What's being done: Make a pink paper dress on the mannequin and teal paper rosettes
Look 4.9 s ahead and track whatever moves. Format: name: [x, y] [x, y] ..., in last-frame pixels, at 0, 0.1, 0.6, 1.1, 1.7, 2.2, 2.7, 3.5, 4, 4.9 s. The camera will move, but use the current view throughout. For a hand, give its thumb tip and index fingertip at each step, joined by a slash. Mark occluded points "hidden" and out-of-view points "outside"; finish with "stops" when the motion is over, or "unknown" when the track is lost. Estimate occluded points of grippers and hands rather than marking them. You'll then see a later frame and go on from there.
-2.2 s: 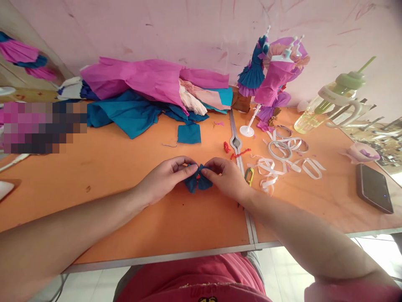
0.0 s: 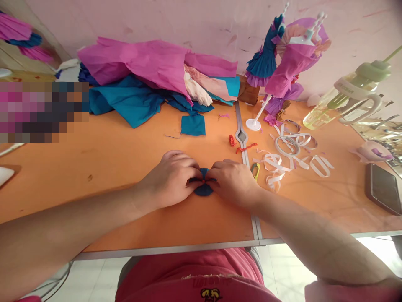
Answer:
teal paper rosette: [203, 182] [203, 181] [203, 180] [202, 181] [203, 180] [201, 181] [202, 181] [219, 164] [199, 161] [201, 181]
left hand: [200, 180]/[200, 182] [198, 179]/[201, 181] [200, 180]/[201, 181] [193, 180]/[199, 179] [195, 177]/[195, 180] [194, 177]/[194, 180] [200, 184]/[195, 179] [197, 175]/[210, 150] [201, 162]/[202, 160] [208, 181]/[203, 179]
right hand: [210, 180]/[209, 180] [210, 180]/[210, 180] [209, 181]/[209, 180] [208, 182]/[208, 180] [210, 178]/[209, 175] [208, 181]/[210, 183] [208, 179]/[207, 180] [218, 175]/[223, 173] [218, 169]/[208, 156] [209, 175]/[206, 168]

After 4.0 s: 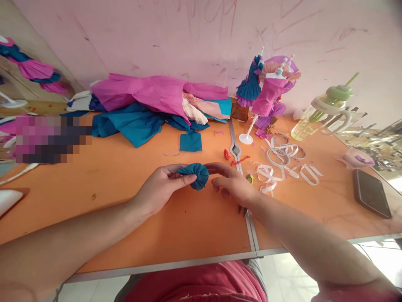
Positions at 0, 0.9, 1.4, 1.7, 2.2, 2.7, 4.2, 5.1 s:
teal paper rosette: [195, 175] [197, 194] [196, 180] [200, 191] [197, 189] [201, 182] [223, 139] [215, 143]
teal paper square: [190, 143] [190, 143] [190, 143] [190, 143] [190, 143] [190, 143] [189, 141] [185, 149]
left hand: [197, 176]/[198, 174] [204, 193]/[199, 192] [199, 179]/[197, 177] [203, 194]/[199, 172] [204, 194]/[200, 165] [201, 186]/[201, 179] [185, 160]/[187, 149] [198, 182]/[203, 174]
right hand: [212, 182]/[203, 171] [204, 188]/[201, 182] [202, 187]/[203, 186] [201, 194]/[201, 186] [205, 183]/[205, 183] [204, 182]/[206, 183] [229, 139]/[226, 139] [269, 184]/[265, 171]

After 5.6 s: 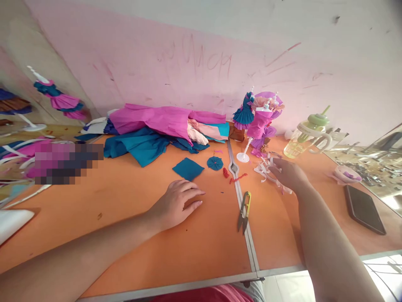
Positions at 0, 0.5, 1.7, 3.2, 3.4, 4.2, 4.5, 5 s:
teal paper square: [188, 169] [188, 169] [208, 204] [199, 198] [190, 181] [187, 177] stops
yellow thread snips: [244, 211] [242, 209] [240, 189] stops
white tape roll with trailing strip: [271, 172] [272, 172] [272, 172] [270, 165] [252, 161] [202, 191] [199, 188] [194, 182]
left hand: [199, 202]/[204, 195] [200, 202]/[205, 198] [196, 223]/[205, 210] [199, 214]/[202, 200] [194, 195]/[194, 182] [200, 204]/[205, 192] [200, 203]/[204, 198] [201, 199]/[201, 176]

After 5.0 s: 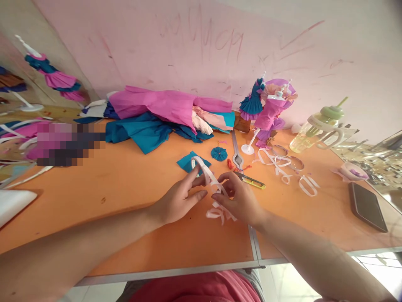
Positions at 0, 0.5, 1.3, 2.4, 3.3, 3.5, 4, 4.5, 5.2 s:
white tape roll with trailing strip: [201, 171] [193, 172] [209, 191] [208, 191] [209, 191] [209, 193] [208, 195] [207, 190] [203, 191]
left hand: [207, 189]/[206, 166] [200, 180]/[200, 167] [214, 207]/[216, 201] [213, 207]/[216, 187] [214, 207]/[215, 197] [214, 210]/[217, 193] [205, 204]/[213, 194] [208, 197]/[214, 186] [203, 192]/[209, 177]
right hand: [215, 195]/[218, 185] [210, 236]/[205, 210] [220, 199]/[218, 195] [215, 206]/[214, 192] [221, 204]/[210, 201] [219, 210]/[212, 205] [224, 196]/[220, 196] [227, 179]/[227, 184] [254, 178]/[253, 179]

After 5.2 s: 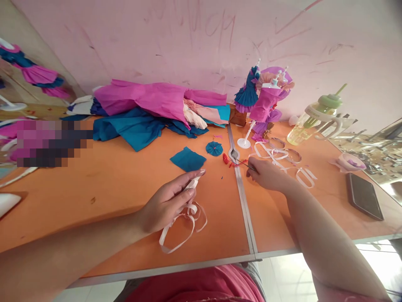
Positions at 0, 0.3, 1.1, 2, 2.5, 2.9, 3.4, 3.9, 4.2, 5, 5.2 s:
yellow thread snips: [252, 172] [218, 189] [216, 190] [221, 186] [215, 193] [216, 190] [260, 152] [269, 162] [267, 161] [246, 176] [246, 176]
white tape roll with trailing strip: [192, 186] [197, 188] [200, 193] [200, 196] [203, 198] [202, 198] [264, 148] [271, 150] [265, 152] stops
left hand: [195, 188]/[202, 172] [196, 195]/[203, 174] [201, 201]/[206, 181] [202, 205]/[206, 181] [204, 211]/[210, 184] [206, 208]/[199, 169] [199, 197]/[194, 161] [200, 200]/[207, 177] [200, 199]/[204, 173] [200, 215]/[214, 179] [195, 226]/[217, 184]
right hand: [250, 172]/[249, 172] [222, 181]/[221, 198] [220, 185]/[222, 196] [221, 184]/[225, 195] [214, 193]/[217, 200] [205, 215]/[208, 196] [253, 154]/[254, 151] [270, 166]/[267, 156] [268, 161]/[267, 159] [224, 193]/[214, 186] [227, 191]/[213, 188]

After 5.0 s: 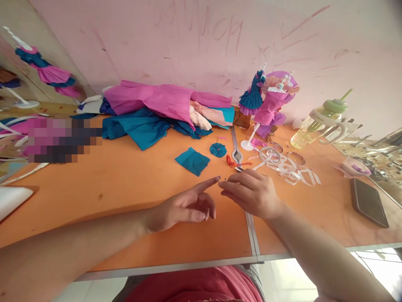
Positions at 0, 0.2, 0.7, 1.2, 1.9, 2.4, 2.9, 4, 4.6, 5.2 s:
teal paper square: [193, 161] [193, 161] [193, 161] [193, 161] [193, 161] [193, 161] [192, 160] [206, 175] [207, 177] [209, 182]
left hand: [206, 215]/[219, 180] [201, 225]/[222, 185] [210, 226]/[221, 187] [208, 230]/[226, 205] [210, 234]/[226, 217] [208, 235]/[226, 218] [200, 185]/[203, 170] [206, 190]/[206, 189] [200, 186]/[205, 186] [201, 187]/[205, 188]
right hand: [228, 194]/[219, 187] [231, 192]/[218, 189] [227, 185]/[224, 188] [250, 169]/[251, 172] [248, 170]/[246, 171] [251, 172]/[245, 167] [256, 173]/[254, 168] [217, 189]/[214, 191] stops

